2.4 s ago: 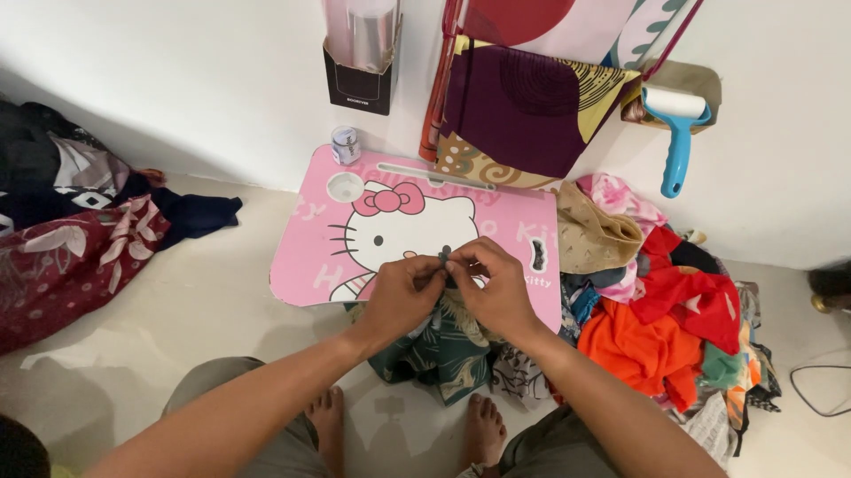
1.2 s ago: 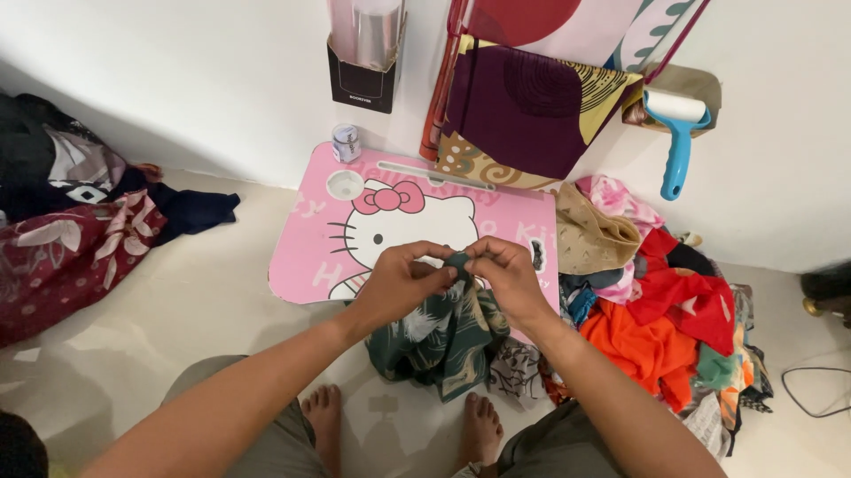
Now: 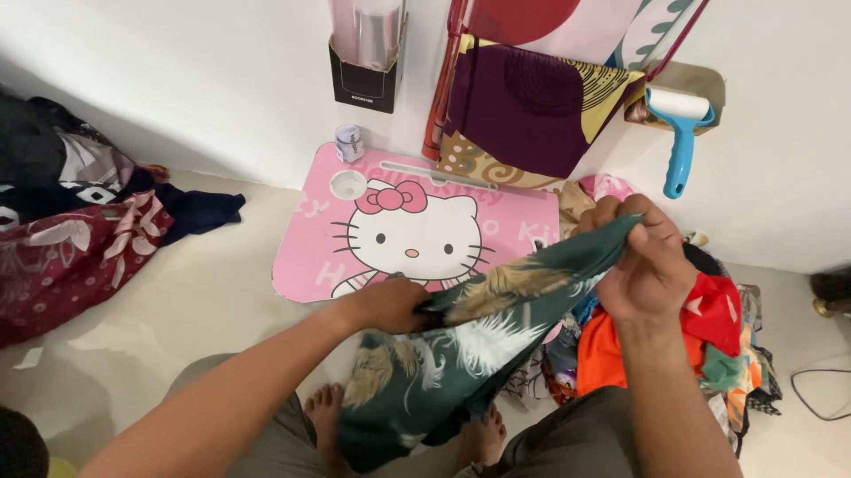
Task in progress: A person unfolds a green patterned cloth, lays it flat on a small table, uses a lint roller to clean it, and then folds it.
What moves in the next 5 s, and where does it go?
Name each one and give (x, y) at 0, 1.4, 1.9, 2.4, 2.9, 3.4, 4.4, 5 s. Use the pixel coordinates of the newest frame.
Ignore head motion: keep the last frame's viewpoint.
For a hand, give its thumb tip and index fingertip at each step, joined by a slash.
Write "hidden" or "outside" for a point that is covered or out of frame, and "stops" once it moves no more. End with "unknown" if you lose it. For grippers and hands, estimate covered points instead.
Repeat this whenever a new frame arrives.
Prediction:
green feather-patterned cloth: (459, 339) (484, 296) (517, 313) (495, 312) (487, 312) (507, 296) (474, 274) (457, 270)
left hand: (434, 324)/(415, 320) (317, 243)/(323, 250) (401, 328)/(389, 312) (475, 322)/(466, 275) (451, 292)/(456, 271) (374, 283)/(379, 280) (203, 199)/(212, 178) (220, 202)/(221, 196)
right hand: (639, 231)/(632, 236) (710, 243)/(701, 242) (645, 213)/(640, 208) (565, 225)/(571, 224) (550, 227)/(556, 228) (686, 215)/(686, 207) (802, 234)/(813, 218) (727, 241)/(737, 228)

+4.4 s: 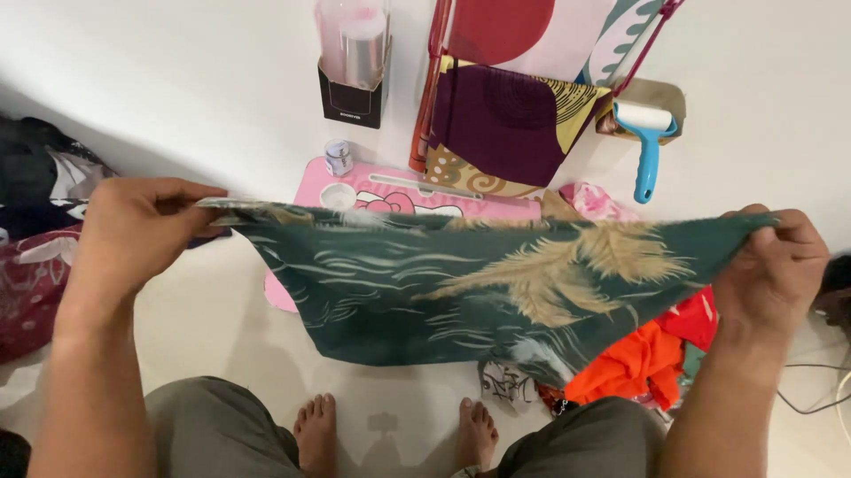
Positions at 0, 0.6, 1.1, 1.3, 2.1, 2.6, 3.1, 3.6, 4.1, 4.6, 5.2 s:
green feather-patterned cloth: (459, 281) (444, 279) (435, 282) (442, 287) (428, 284) (438, 288) (423, 278) (418, 282) stops
left hand: (202, 216)/(211, 196) (218, 218)/(219, 213) (199, 219)/(223, 206) (212, 227)/(228, 215) (118, 201)/(104, 183) (196, 204)/(203, 188) (196, 200)/(202, 182) (190, 194)/(199, 182) (194, 196)/(199, 185) stops
right hand: (760, 237)/(770, 223) (695, 245)/(703, 233) (698, 226)/(708, 219) (700, 230)/(707, 225) (752, 258)/(758, 238) (672, 229)/(680, 221) (652, 228)/(658, 210) (646, 229)/(674, 223) (645, 235)/(677, 252) (633, 239)/(640, 219) (636, 238)/(643, 227)

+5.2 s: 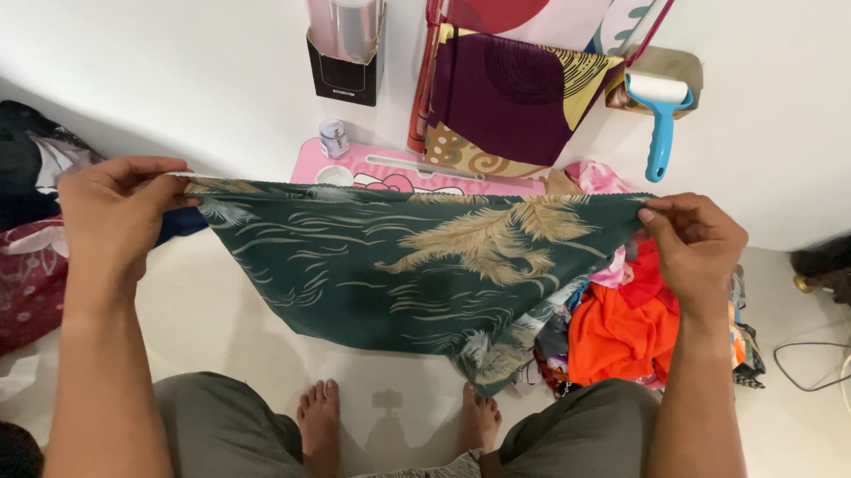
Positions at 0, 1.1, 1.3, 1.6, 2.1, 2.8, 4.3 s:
green feather-patterned cloth: (415, 268) (419, 270) (419, 270) (435, 272) (428, 287) (427, 274) (423, 221)
left hand: (175, 181)/(179, 169) (170, 184)/(178, 168) (167, 184)/(171, 168) (115, 185)/(118, 177) (162, 197)/(177, 191) (194, 206)/(201, 189) (162, 109)/(165, 87)
right hand: (646, 215)/(655, 204) (663, 226)/(672, 214) (683, 230)/(694, 222) (758, 259)/(779, 251) (689, 238)/(696, 211) (710, 214)/(713, 202) (743, 157)/(752, 148)

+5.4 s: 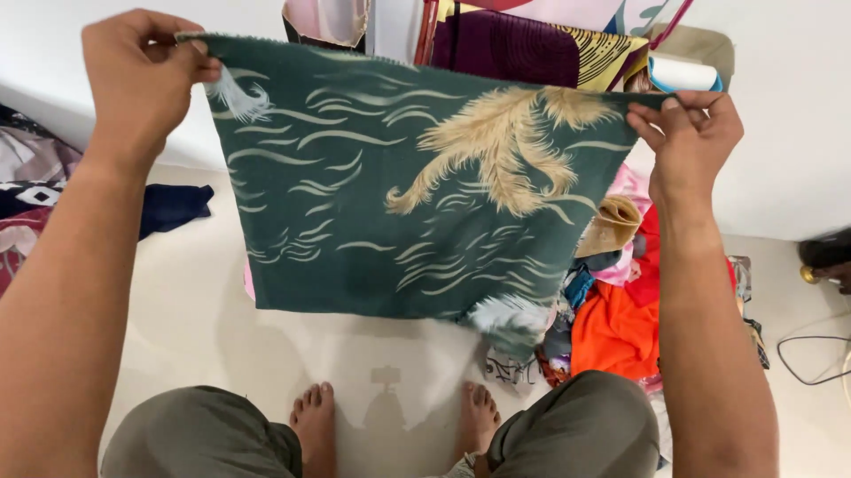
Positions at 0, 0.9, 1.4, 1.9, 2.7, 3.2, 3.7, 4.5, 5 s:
green feather-patterned cloth: (406, 193) (419, 220) (451, 135) (407, 223) (424, 290) (407, 212) (427, 233) (422, 170) (413, 242)
left hand: (196, 47)/(197, 37) (60, 57)/(67, 30) (54, 71)/(54, 48) unknown
right hand: (672, 104)/(684, 98) (818, 137)/(826, 119) outside (733, 323)/(745, 310) (673, 250)/(678, 239) outside (806, 108)/(826, 95) (696, 71)/(709, 70) (595, 247)/(598, 242)

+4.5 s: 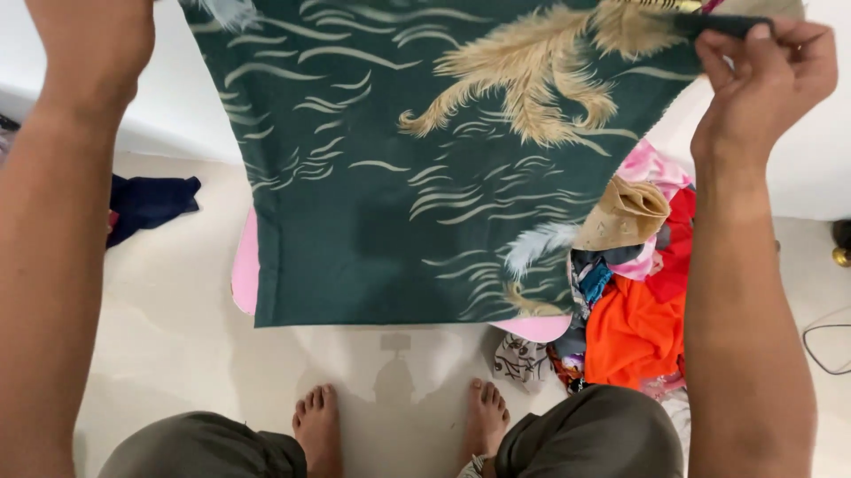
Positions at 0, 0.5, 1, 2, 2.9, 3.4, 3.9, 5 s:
green feather-patterned cloth: (419, 166) (410, 242) (408, 238) (407, 251) (407, 255) (408, 253) (414, 259) (397, 254)
left hand: outside (216, 238)/(227, 226) (235, 265)/(244, 251) (249, 319)/(259, 309) (255, 333)/(256, 329) (274, 327)/(283, 304) (264, 329)/(281, 307) (185, 179)/(189, 201)
right hand: (758, 37)/(777, 36) (614, 242)/(618, 237) (577, 251)/(577, 244) (583, 291)/(583, 286) (567, 312)/(570, 293) (528, 335)/(544, 302) (544, 329)/(548, 315) (632, 221)/(624, 205)

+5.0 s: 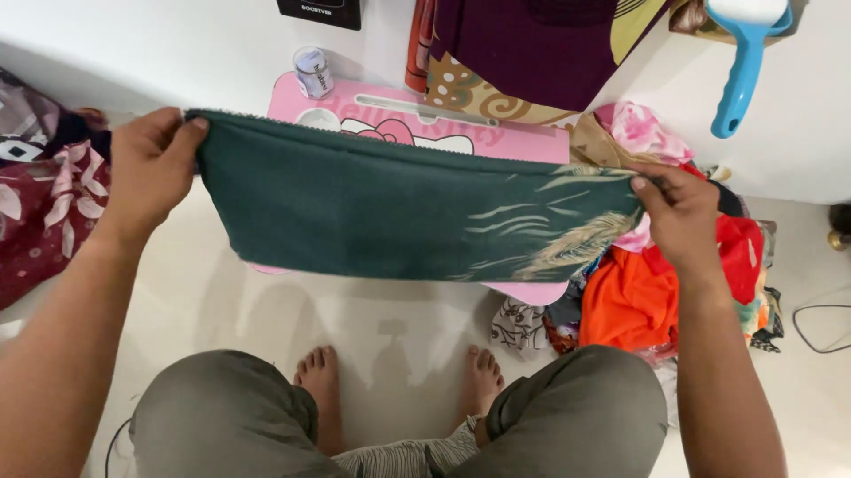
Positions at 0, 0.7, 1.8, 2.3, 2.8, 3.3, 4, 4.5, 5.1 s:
green feather-patterned cloth: (406, 210) (401, 208) (395, 191) (396, 188) (412, 196) (415, 198) (408, 192) (419, 189) (401, 170)
blue lint roller: (747, 42) (747, 42) (747, 42) (747, 42) (747, 42) (747, 42) (747, 42) outside (409, 213)
left hand: (198, 128)/(201, 150) (256, 114)/(255, 123) (333, 223)/(332, 181) (330, 224)/(320, 184) (318, 225)/(303, 188) (300, 231)/(295, 191) (301, 253)/(290, 231) (312, 252)/(304, 249) (288, 214)/(278, 219)
right hand: (636, 183)/(628, 167) (558, 155)/(552, 145) (442, 218)/(452, 186) (458, 226)/(476, 193) (492, 233)/(520, 202) (495, 230)/(525, 200) (618, 178)/(608, 192) (763, 52)/(774, 46) (447, 221)/(443, 203)

